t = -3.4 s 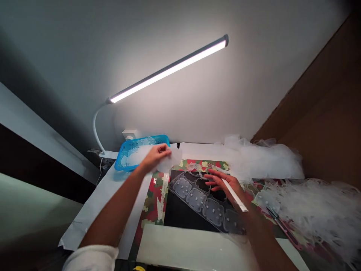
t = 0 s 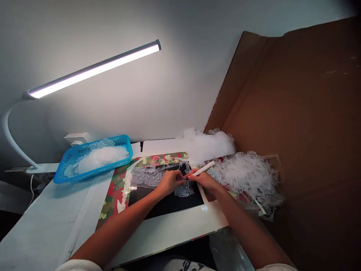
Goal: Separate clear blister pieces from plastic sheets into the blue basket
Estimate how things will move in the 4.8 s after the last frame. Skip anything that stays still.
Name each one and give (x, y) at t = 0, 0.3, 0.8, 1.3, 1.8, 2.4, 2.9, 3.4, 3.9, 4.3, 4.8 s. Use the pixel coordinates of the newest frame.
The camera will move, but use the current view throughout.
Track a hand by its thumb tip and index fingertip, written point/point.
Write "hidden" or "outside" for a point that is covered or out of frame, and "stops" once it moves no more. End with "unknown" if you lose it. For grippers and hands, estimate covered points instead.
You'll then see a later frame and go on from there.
white craft knife: (202, 169) (203, 169) (213, 186) (211, 191) (193, 183) (184, 192) (213, 176) (199, 172) (193, 168) (206, 170) (192, 189)
clear plastic blister strip: (158, 175) (157, 175) (155, 175) (155, 175) (155, 178) (152, 177) (154, 177) (154, 175) (159, 175) (170, 180) (164, 179)
bunch of clear blister pieces: (183, 189) (180, 185) (170, 189) (170, 190) hidden hidden hidden (173, 188) (166, 193) (147, 199) (149, 201)
left hand: (185, 182)/(184, 182) (181, 183)/(178, 185) (168, 186)/(169, 174) (172, 191)/(173, 179) (162, 196)/(167, 189) (161, 199)/(168, 192) (161, 199)/(167, 193) (175, 183)/(175, 183) (170, 187)/(170, 190) (144, 189)/(145, 192) (146, 191)/(147, 190)
right hand: (188, 176)/(193, 179) (190, 174)/(196, 177) (193, 184)/(197, 190) (187, 190)/(192, 195) (177, 185)/(180, 189) (172, 191)/(174, 195) (196, 171)/(199, 177) (182, 175)/(186, 179) (181, 172)/(186, 175) (190, 170)/(193, 175) (175, 191)/(179, 195)

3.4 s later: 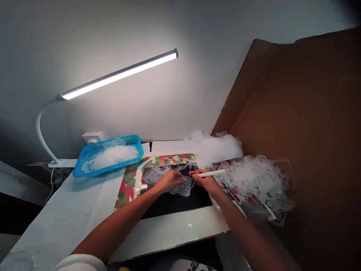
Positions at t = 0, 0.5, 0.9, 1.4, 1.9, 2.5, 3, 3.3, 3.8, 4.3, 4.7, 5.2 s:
white craft knife: (209, 173) (202, 169) (216, 171) (202, 189) (201, 196) (190, 186) (190, 188) (212, 174) (205, 182) (198, 169) (203, 178) (176, 182)
clear plastic blister strip: (165, 174) (170, 174) (180, 179) (176, 178) (176, 178) (173, 175) (173, 174) (174, 174) (181, 171) (180, 176) (178, 178) (175, 174)
bunch of clear blister pieces: (182, 187) (177, 191) (161, 195) (163, 197) (162, 191) hidden hidden hidden (176, 187) (176, 185) (164, 184) hidden
left hand: (184, 182)/(183, 183) (181, 185)/(180, 189) (158, 186)/(158, 189) (160, 187)/(160, 187) (160, 182)/(160, 186) (164, 199)/(174, 188) (163, 199)/(173, 189) (163, 200)/(173, 189) (179, 176)/(176, 182) (177, 181)/(177, 183) (161, 179)/(163, 180) (159, 194)/(162, 184)
right hand: (192, 175)/(196, 179) (190, 172)/(195, 176) (199, 171)/(203, 175) (185, 190)/(189, 194) (188, 195)/(191, 199) (179, 186)/(181, 189) (177, 187)/(178, 191) (197, 169)/(196, 172) (187, 180)/(190, 185) (184, 174)/(190, 177) (187, 175)/(189, 179) (167, 183)/(167, 185)

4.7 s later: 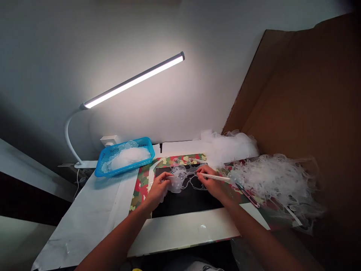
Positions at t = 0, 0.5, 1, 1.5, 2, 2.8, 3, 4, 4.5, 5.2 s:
white craft knife: (215, 177) (187, 181) (184, 185) (231, 166) (202, 178) (204, 173) (204, 168) (265, 155) (309, 145) (232, 140)
bunch of clear blister pieces: (175, 183) hidden hidden hidden (168, 197) (168, 198) (165, 198) (130, 151) hidden hidden
left hand: (172, 178)/(174, 179) (171, 193)/(173, 183) (170, 192)/(173, 184) (170, 189)/(172, 185) (173, 190)/(174, 191) (171, 188)/(169, 194) (168, 187)/(167, 192) (131, 146)/(132, 146) unknown
right hand: (198, 174)/(200, 178) (178, 182)/(178, 184) (175, 183)/(175, 186) (208, 161)/(211, 167) (181, 183)/(187, 188) (188, 173)/(193, 178) (193, 169)/(197, 173) unknown

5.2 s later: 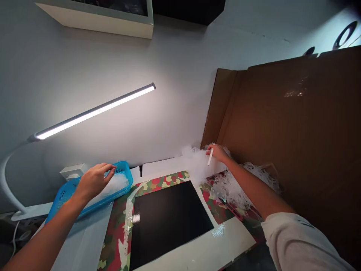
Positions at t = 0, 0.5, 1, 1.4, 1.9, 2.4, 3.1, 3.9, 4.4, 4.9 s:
white craft knife: (210, 156) (212, 141) (195, 158) (192, 177) (209, 223) (213, 233) (222, 238) (226, 241) outside (223, 201)
large clear plastic blister sheet: (199, 161) (194, 154) (149, 188) (161, 166) (169, 209) (169, 216) (168, 216) (168, 215) (167, 239) (169, 247)
left hand: (115, 170)/(115, 170) (173, 162)/(170, 138) (165, 136)/(163, 142) (135, 178)/(147, 173) (151, 231)/(156, 210) (143, 241)/(146, 216) (134, 261)/(137, 245) (129, 249)/(136, 247) (120, 247)/(114, 266) (190, 235)/(191, 212)
right hand: (206, 152)/(207, 152) (194, 133)/(197, 136) (180, 162)/(180, 162) (179, 173)/(177, 171) (200, 218)/(204, 216) (204, 226)/(212, 224) (209, 230)/(209, 225) (211, 223)/(214, 228) outside (203, 198)/(197, 204)

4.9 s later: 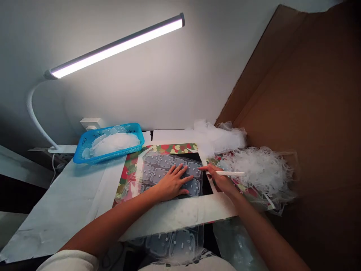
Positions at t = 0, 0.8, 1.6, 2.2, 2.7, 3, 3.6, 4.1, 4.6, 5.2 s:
white craft knife: (228, 173) (208, 175) (230, 171) (213, 159) (217, 159) (210, 163) (234, 169) (218, 170) (195, 173) (188, 183)
bunch of clear blister pieces: hidden hidden (202, 164) (191, 172) (183, 168) (182, 174) (179, 173) (180, 174) hidden hidden
left hand: (190, 193)/(193, 177) (189, 194)/(193, 178) (188, 162)/(191, 171) (193, 171)/(190, 172) (180, 169)/(177, 169) (182, 172)/(179, 172) (177, 169)/(173, 169) (179, 172)/(177, 170) (179, 182)/(177, 169) (175, 186)/(177, 178)
right hand: (209, 167)/(201, 172) (194, 176)/(196, 179) (209, 165)/(211, 170) (196, 163)/(204, 166) (202, 160)/(201, 164) (192, 164)/(195, 169) (215, 162)/(216, 164) (200, 165)/(201, 165) (184, 173)/(185, 177) (183, 172)/(179, 173)

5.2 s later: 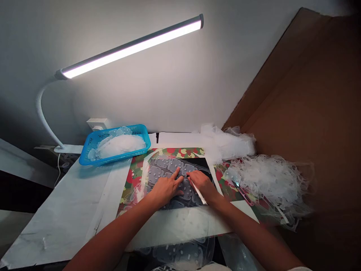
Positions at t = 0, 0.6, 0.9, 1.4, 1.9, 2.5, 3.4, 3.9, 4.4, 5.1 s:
white craft knife: (197, 190) (220, 169) (213, 159) (216, 158) (218, 179) (219, 178) (189, 168) (190, 170) (218, 157) (195, 153)
large clear plastic blister sheet: (176, 205) (180, 206) (180, 204) (181, 204) (181, 211) (181, 211) (180, 205) stops
bunch of clear blister pieces: hidden (189, 177) (186, 178) (182, 173) (179, 181) (181, 180) hidden hidden hidden (172, 177)
left hand: (183, 193)/(184, 183) (195, 170)/(191, 173) (191, 171)/(191, 170) (184, 164)/(179, 168) (181, 168)/(179, 173) (185, 176)/(184, 172) (172, 182)/(173, 171) (172, 182)/(174, 173) (173, 173)/(173, 172) (179, 165)/(179, 165)
right hand: (191, 178)/(187, 178) (201, 170)/(202, 174) (196, 164)/(200, 168) (202, 159)/(205, 162) (197, 178)/(200, 184) (199, 177)/(203, 184) (178, 169)/(182, 173) (177, 170)/(180, 175) (201, 153)/(205, 159) (180, 158)/(186, 160)

